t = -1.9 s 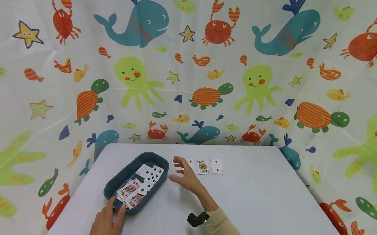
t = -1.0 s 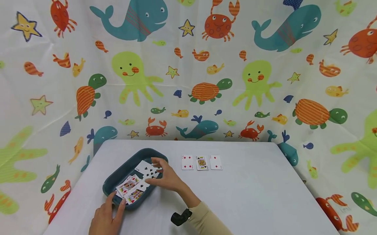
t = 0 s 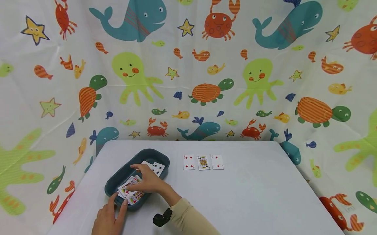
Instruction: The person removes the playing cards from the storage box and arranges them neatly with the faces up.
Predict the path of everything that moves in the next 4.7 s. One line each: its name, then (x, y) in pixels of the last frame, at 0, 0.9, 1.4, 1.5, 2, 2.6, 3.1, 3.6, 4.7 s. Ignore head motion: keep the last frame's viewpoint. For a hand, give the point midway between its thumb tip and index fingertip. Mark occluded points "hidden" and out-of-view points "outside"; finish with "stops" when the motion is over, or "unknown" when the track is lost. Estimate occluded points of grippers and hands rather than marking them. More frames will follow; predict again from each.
diamonds face card: (128, 186) (126, 186) (126, 188) (126, 187) (126, 185) (125, 177) (132, 169) (137, 168) (184, 165)
right hand: (125, 178) (120, 184) (121, 187) (121, 187) (120, 185) (118, 179) (123, 171) (129, 170) (177, 165)

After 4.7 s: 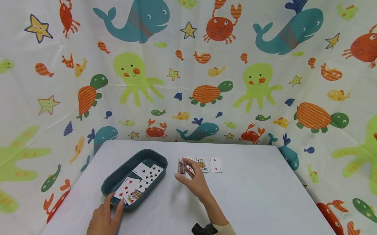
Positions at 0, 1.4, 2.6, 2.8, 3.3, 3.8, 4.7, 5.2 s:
diamonds face card: (183, 168) (229, 172) (230, 167) stops
right hand: (176, 167) (221, 173) (227, 170) (226, 170) (225, 169) (229, 168) (193, 168) (163, 173)

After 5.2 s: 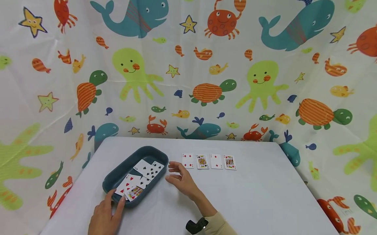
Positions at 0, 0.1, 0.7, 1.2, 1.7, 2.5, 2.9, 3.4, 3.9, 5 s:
three of hearts card: (127, 185) (127, 185) (127, 185) (127, 185) (127, 185) (124, 186) (122, 187) (123, 187) (123, 188) (124, 170)
right hand: (164, 170) (160, 171) (137, 174) (121, 177) (114, 179) (114, 182) (115, 186) (117, 187) (117, 187) (116, 169)

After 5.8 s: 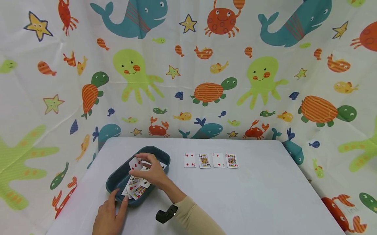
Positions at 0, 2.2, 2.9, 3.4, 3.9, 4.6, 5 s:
three of hearts card: (136, 165) (190, 183) stops
right hand: (129, 164) (183, 185) (181, 186) (181, 186) (177, 179) (167, 170) (153, 168)

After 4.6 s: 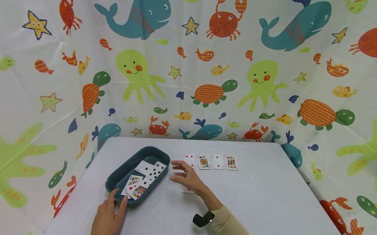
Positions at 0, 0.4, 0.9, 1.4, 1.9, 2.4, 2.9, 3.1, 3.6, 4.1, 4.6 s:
spades number card: (156, 171) (156, 171) (156, 171) (156, 171) (149, 172) (144, 176) (142, 181) (141, 183) (142, 187) stops
left hand: (118, 195) (118, 195) (118, 195) (118, 194) (118, 194) (118, 195) (118, 195) (118, 197) (118, 203) stops
right hand: (167, 170) (153, 168) (136, 173) (133, 175) (138, 173) (133, 178) (130, 176) (132, 177) (134, 182) (136, 183) (132, 183)

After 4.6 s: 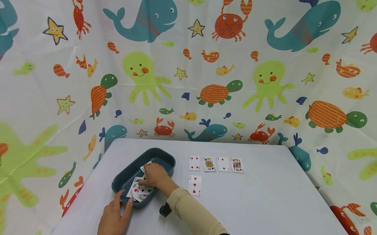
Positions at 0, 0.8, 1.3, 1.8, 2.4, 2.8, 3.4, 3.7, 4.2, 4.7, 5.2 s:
spades number card: (145, 181) (144, 179) (144, 175) (151, 173) (167, 178) (185, 185) (205, 187) (211, 187) stops
right hand: (138, 178) (136, 179) (136, 175) (143, 176) (160, 180) (177, 187) (199, 190) (204, 189) (203, 190) (202, 186) (201, 184)

